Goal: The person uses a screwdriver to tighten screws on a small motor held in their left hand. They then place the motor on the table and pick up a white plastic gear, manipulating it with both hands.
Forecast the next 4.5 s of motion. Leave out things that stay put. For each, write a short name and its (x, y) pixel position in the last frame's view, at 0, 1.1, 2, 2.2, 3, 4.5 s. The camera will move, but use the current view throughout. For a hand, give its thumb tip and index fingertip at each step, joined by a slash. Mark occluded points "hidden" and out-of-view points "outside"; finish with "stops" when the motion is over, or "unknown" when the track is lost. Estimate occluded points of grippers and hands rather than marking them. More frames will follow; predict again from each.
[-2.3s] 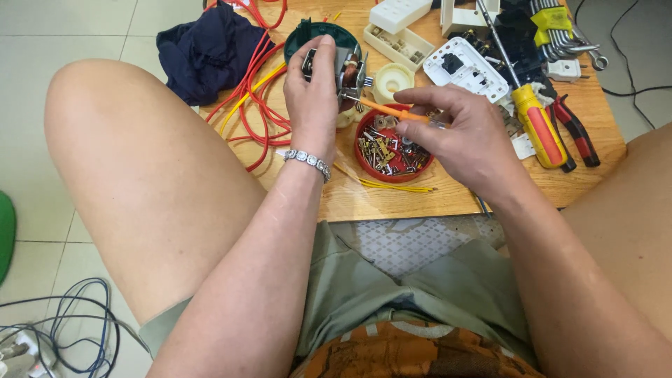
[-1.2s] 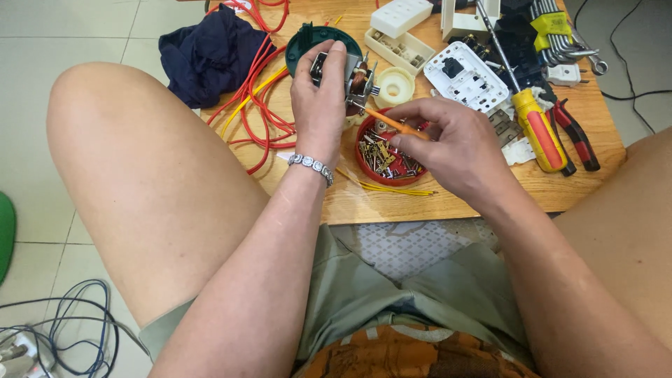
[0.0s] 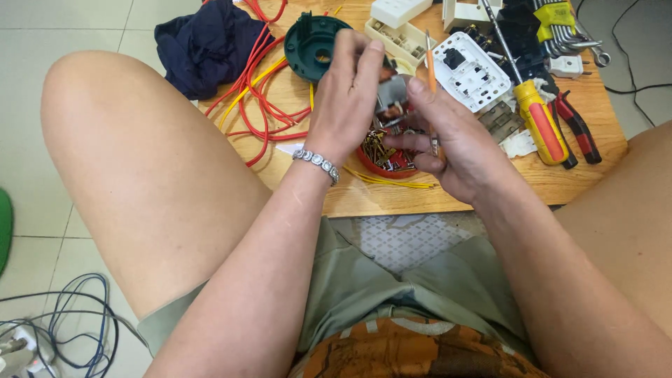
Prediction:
orange tester screwdriver: (433, 84) (468, 77) (474, 79) (474, 81) (464, 85) (518, 74)
grey motor body with copper coils: (391, 97) (423, 73) (424, 73) (424, 74) (418, 77) (468, 69)
left hand: (375, 49)/(372, 52) (392, 84)/(389, 82) (391, 86)/(390, 85) (390, 86)/(390, 85) (385, 88)/(386, 84) (373, 111)/(364, 114)
right hand: (419, 84)/(398, 91) (442, 75)/(440, 61) (436, 68)/(451, 62) (436, 67)/(452, 61) (428, 80)/(434, 69) (502, 60)/(484, 55)

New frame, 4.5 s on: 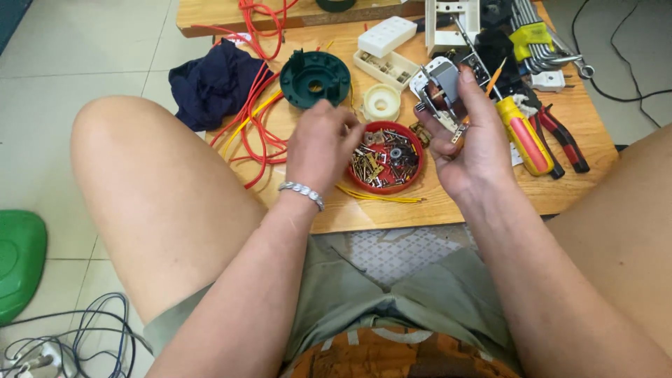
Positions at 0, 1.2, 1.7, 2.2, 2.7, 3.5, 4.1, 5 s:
orange tester screwdriver: (489, 88) (450, 95) (428, 77) (428, 93) (404, 127) (448, 92) (435, 102) (473, 86)
grey motor body with copper coils: (443, 86) (412, 94) (385, 92) (373, 93) (373, 94) (407, 105) (394, 104) (425, 100)
metal motor end bracket: hidden hidden hidden hidden hidden (380, 104) (359, 114) (292, 120)
left hand: (359, 127)/(352, 131) (419, 137)/(389, 100) (396, 126)/(366, 87) (385, 116)/(366, 87) (395, 119)/(363, 87) (384, 103)/(377, 98) (386, 103)/(366, 107) (297, 143)/(293, 110)
right hand: (471, 77)/(458, 72) (428, 88)/(420, 81) (413, 85)/(397, 87) (396, 105)/(404, 66) (421, 80)/(375, 110) (420, 82)/(426, 80) (405, 102)/(418, 88) (449, 88)/(443, 87)

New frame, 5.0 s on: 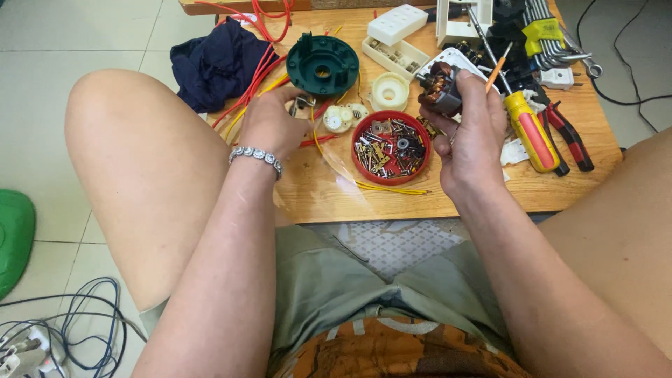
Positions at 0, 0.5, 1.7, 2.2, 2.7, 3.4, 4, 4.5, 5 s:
orange tester screwdriver: (494, 77) (484, 77) (439, 88) (475, 58) (457, 80) (455, 76) (451, 77) (448, 83) (408, 87)
grey motor body with copper coils: (442, 90) (435, 94) (380, 107) (281, 61) (272, 75) (283, 100) stops
copper-wound motor rotor: (430, 85) (425, 87) (408, 93) (420, 87) (409, 100) (406, 96) (404, 99) (403, 102) (372, 124)
metal motor end bracket: (302, 106) (307, 112) (306, 126) stops
left hand: (306, 131)/(302, 96) (313, 134)/(292, 112) (370, 74)/(383, 90) (283, 39)/(274, 39) (299, 72)/(265, 65) (285, 107)/(281, 82) (284, 103)/(276, 78) (391, 104)/(390, 56) (364, 145)/(366, 122)
right hand: (470, 77)/(461, 78) (459, 80)/(449, 80) (401, 104)/(416, 63) (447, 71)/(443, 71) (430, 84)/(431, 74) (429, 79)/(430, 69) (420, 78)/(429, 74) (417, 85)/(424, 82) (402, 94)/(393, 103)

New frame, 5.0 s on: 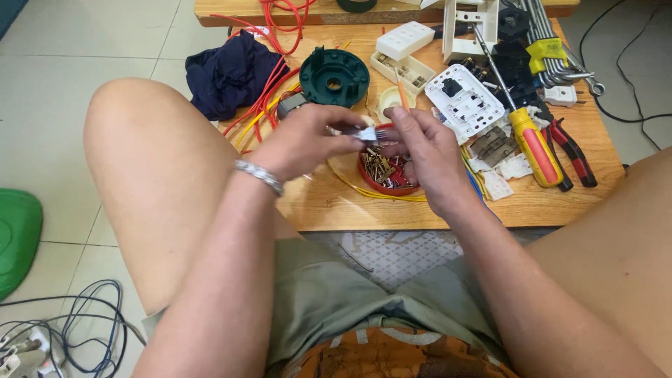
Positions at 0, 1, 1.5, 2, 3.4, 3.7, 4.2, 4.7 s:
orange tester screwdriver: (404, 101) (412, 97) (408, 96) (433, 91) (481, 135) (492, 132) (505, 130) (501, 125)
copper-wound motor rotor: (370, 135) (294, 160) (281, 165) (300, 166) (315, 167) stops
red round dish of screws: (391, 166) (391, 166) (391, 166) (391, 166) (432, 167) (441, 162) (456, 159) (459, 155)
left hand: (362, 156)/(364, 134) (301, 179)/(291, 168) (282, 152)/(281, 147) (295, 144)/(281, 137) (404, 176)/(395, 166) (423, 179)/(407, 171) (448, 181)/(436, 168) (451, 184)/(446, 170)
right hand: (399, 107)/(390, 115) (402, 102)/(396, 107) (399, 101)/(392, 108) (421, 97)/(416, 103) (473, 156)/(488, 155) (484, 147)/(498, 144) (497, 140)/(505, 143) (492, 137)/(504, 134)

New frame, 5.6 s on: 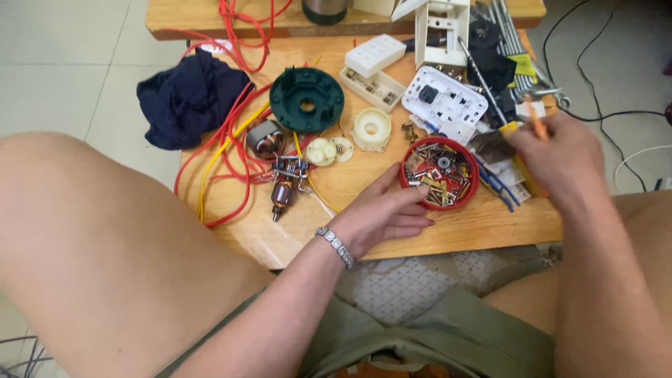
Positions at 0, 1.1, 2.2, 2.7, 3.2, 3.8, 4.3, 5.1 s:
orange tester screwdriver: (537, 124) hidden (451, 163) (451, 163) (451, 163) (451, 163) hidden hidden
red round dish of screws: (439, 173) (430, 196) stops
crumpled white tissue wad: hidden hidden hidden hidden hidden (494, 98) (413, 134) (408, 140)
left hand: (421, 191)/(404, 166) (405, 176)/(393, 151) (387, 157)/(391, 145) (392, 163)/(394, 150) (395, 162)/(398, 148) (409, 152)/(416, 136) (399, 138)/(399, 127) (394, 140)/(395, 134)
right hand: (516, 135)/(524, 136) (422, 138)/(418, 129) (577, 133)/(576, 129) (552, 125)/(553, 121) (545, 125)/(557, 114) (511, 93)/(502, 94) (425, 146)/(424, 134) (411, 149)/(413, 134)

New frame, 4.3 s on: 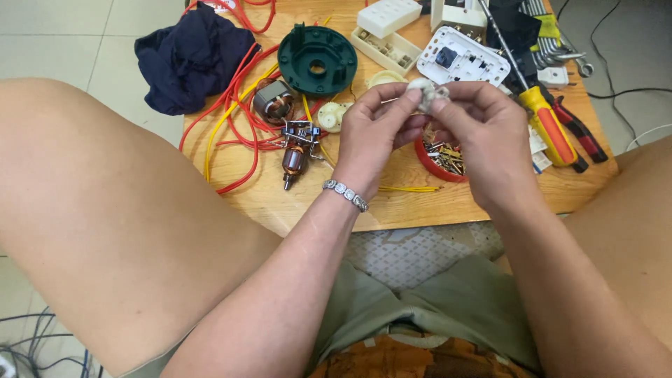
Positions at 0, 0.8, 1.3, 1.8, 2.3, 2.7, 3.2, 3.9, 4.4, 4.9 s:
cream plastic ring gear cup: (386, 83) (386, 83) (386, 83) (386, 83) (388, 86) (393, 79) (415, 97) (414, 128) (409, 133) (401, 141)
crumpled white tissue wad: (426, 94) (421, 101) (434, 99) (432, 98) (433, 100) (430, 98) (428, 105) (414, 111) (409, 126) (404, 139)
left hand: (412, 99)/(410, 89) (406, 102)/(407, 97) (425, 108)/(423, 100) (425, 120)/(415, 97) (397, 125)/(389, 97) (392, 106)/(388, 99) (411, 118)/(395, 67) (400, 106)/(394, 107) (402, 112)/(396, 110) (402, 117)/(386, 109)
right hand: (439, 106)/(439, 94) (425, 110)/(427, 94) (434, 102)/(447, 99) (439, 98)/(447, 92) (440, 102)/(450, 95) (436, 100)/(443, 91) (429, 103)/(436, 94) (408, 127)/(419, 93) (405, 129)/(397, 113) (407, 153)/(399, 145)

